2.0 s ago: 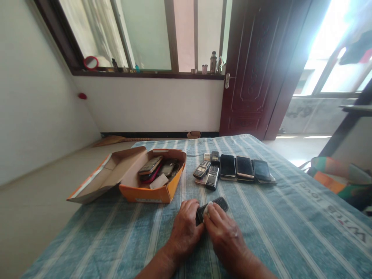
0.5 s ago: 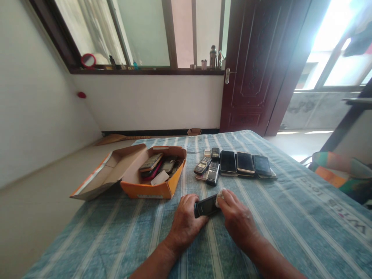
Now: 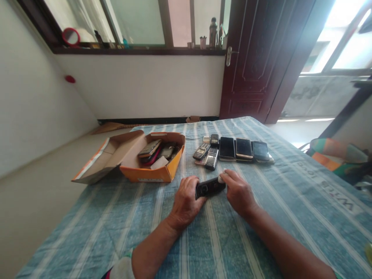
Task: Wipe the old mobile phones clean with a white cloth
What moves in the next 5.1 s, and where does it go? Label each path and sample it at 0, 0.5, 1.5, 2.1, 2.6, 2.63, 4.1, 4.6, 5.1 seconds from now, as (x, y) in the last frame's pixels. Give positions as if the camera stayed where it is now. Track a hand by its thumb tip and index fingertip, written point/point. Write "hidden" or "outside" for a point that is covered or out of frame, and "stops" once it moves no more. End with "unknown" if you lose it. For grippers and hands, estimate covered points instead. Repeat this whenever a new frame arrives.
small white cloth: (221, 178) (221, 180) (207, 183) (218, 177) hidden hidden (211, 178) hidden hidden
left hand: (202, 196)/(201, 185) (200, 196)/(201, 187) (204, 195)/(207, 184) (205, 195)/(206, 179) (206, 194)/(206, 180) (206, 194)/(206, 180) (206, 189)/(206, 190) (210, 189)/(207, 188) (210, 189)/(207, 188)
right hand: (229, 180)/(219, 179) (227, 182)/(217, 182) (210, 192)/(202, 189) (215, 186)/(213, 191) (214, 185)/(214, 188) (214, 185)/(214, 188) (209, 189)/(208, 192) (217, 183)/(217, 186) (213, 186)/(213, 189)

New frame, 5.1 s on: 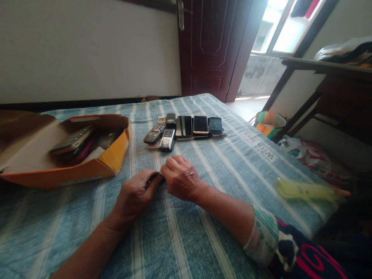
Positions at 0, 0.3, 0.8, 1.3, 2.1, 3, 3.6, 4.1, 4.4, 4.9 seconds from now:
black mobile phone: (158, 177) (164, 175) (163, 176) (166, 171) (162, 171) (155, 175) (152, 177) (149, 178) (156, 172) (155, 174)
small white cloth: hidden hidden hidden (180, 156) (166, 157) (157, 167) (155, 170) (153, 173) (163, 162) (159, 165)
right hand: (165, 173)/(166, 176) (173, 167)/(172, 169) (168, 170)/(168, 173) (184, 157)/(176, 158) (174, 157)/(163, 157) (166, 168)/(154, 172) (161, 171)/(155, 177) (157, 175)/(151, 180) (168, 165)/(161, 169) (166, 167)/(159, 170)

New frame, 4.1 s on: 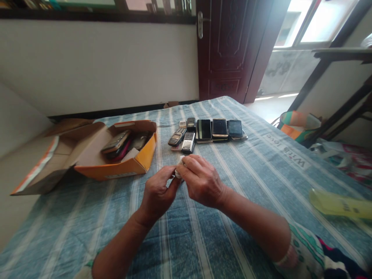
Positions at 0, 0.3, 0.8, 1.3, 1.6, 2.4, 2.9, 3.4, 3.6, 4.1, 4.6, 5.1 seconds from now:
black mobile phone: (175, 175) (181, 171) (180, 173) (177, 174) (180, 171) (177, 172) (177, 169) (173, 177) (173, 180) (184, 174) (176, 178) (181, 176)
small white cloth: (179, 171) (187, 161) (184, 164) (180, 168) (188, 160) (183, 168) (189, 164) (181, 170) (179, 169) (192, 164) (183, 167) (188, 163)
left hand: (180, 175)/(182, 174) (182, 175)/(182, 172) (182, 175)/(182, 171) (181, 175)/(182, 173) (181, 174)/(181, 171) (184, 176)/(185, 170) (174, 174)/(173, 169) (179, 180)/(178, 181) (179, 181)/(179, 183) (181, 178)/(182, 178) stops
right hand: (184, 173)/(177, 177) (191, 165)/(185, 168) (190, 166)/(183, 169) (186, 170)/(180, 173) (194, 165)/(185, 168) (190, 169)/(180, 171) (194, 168)/(189, 169) (181, 176)/(182, 180) (178, 180)/(179, 183) (194, 166)/(194, 171) (183, 177)/(184, 181) (188, 171)/(189, 176)

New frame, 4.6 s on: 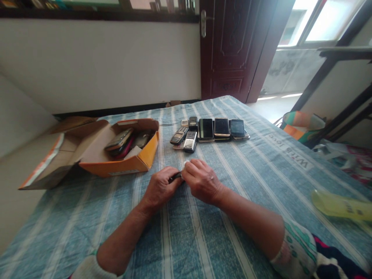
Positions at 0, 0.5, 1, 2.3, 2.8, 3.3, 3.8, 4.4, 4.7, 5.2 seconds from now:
black mobile phone: (178, 176) (183, 174) (186, 175) (183, 173) (185, 172) (178, 176) (187, 170) (186, 173) (175, 179) (186, 173)
small white cloth: (185, 165) (190, 161) hidden (190, 167) (194, 163) (183, 172) (199, 160) (194, 164) (181, 170) (193, 163)
right hand: (185, 175)/(185, 179) (189, 170)/(190, 174) (194, 168)/(195, 172) (192, 168)/(192, 173) (197, 165)/(196, 170) (186, 175)/(186, 181) (202, 161)/(196, 164) (199, 163)/(191, 166) (182, 178)/(183, 182) (198, 165)/(191, 167)

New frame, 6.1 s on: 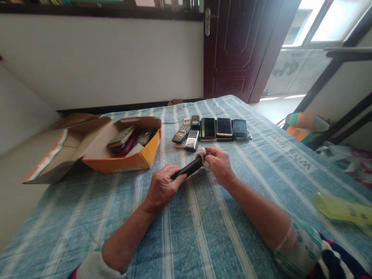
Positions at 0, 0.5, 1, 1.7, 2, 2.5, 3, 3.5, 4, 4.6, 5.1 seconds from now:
black mobile phone: (189, 168) (187, 169) (181, 174) (181, 171) (182, 172) (184, 170) stops
small white cloth: (203, 157) (195, 155) (184, 167) (185, 164) (187, 164) (194, 161) (187, 164) (194, 161) (188, 163) (192, 159) (192, 159)
right hand: (205, 156)/(199, 155) (200, 157)/(192, 157) (191, 169)/(179, 169) (192, 167)/(182, 169) (193, 167)/(182, 168) (199, 166)/(196, 171) (195, 168)/(184, 167) (197, 165)/(195, 170) (195, 167)/(184, 166) (197, 163)/(190, 166) (196, 163)/(191, 168)

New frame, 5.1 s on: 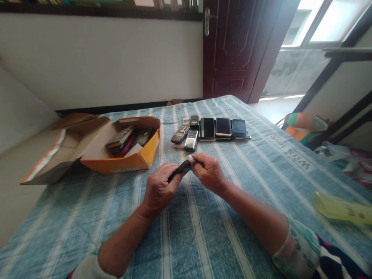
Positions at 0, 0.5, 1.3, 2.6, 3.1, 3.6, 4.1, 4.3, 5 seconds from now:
small white cloth: (191, 160) (187, 163) (193, 161) (182, 166) (189, 165) (190, 165) (186, 168) (188, 167) (187, 170)
right hand: (195, 163)/(190, 168) (193, 168)/(183, 167) (196, 162)/(190, 163) (190, 171)/(179, 170) (194, 171)/(190, 173) (196, 168)/(189, 170) (193, 170)/(188, 173) stops

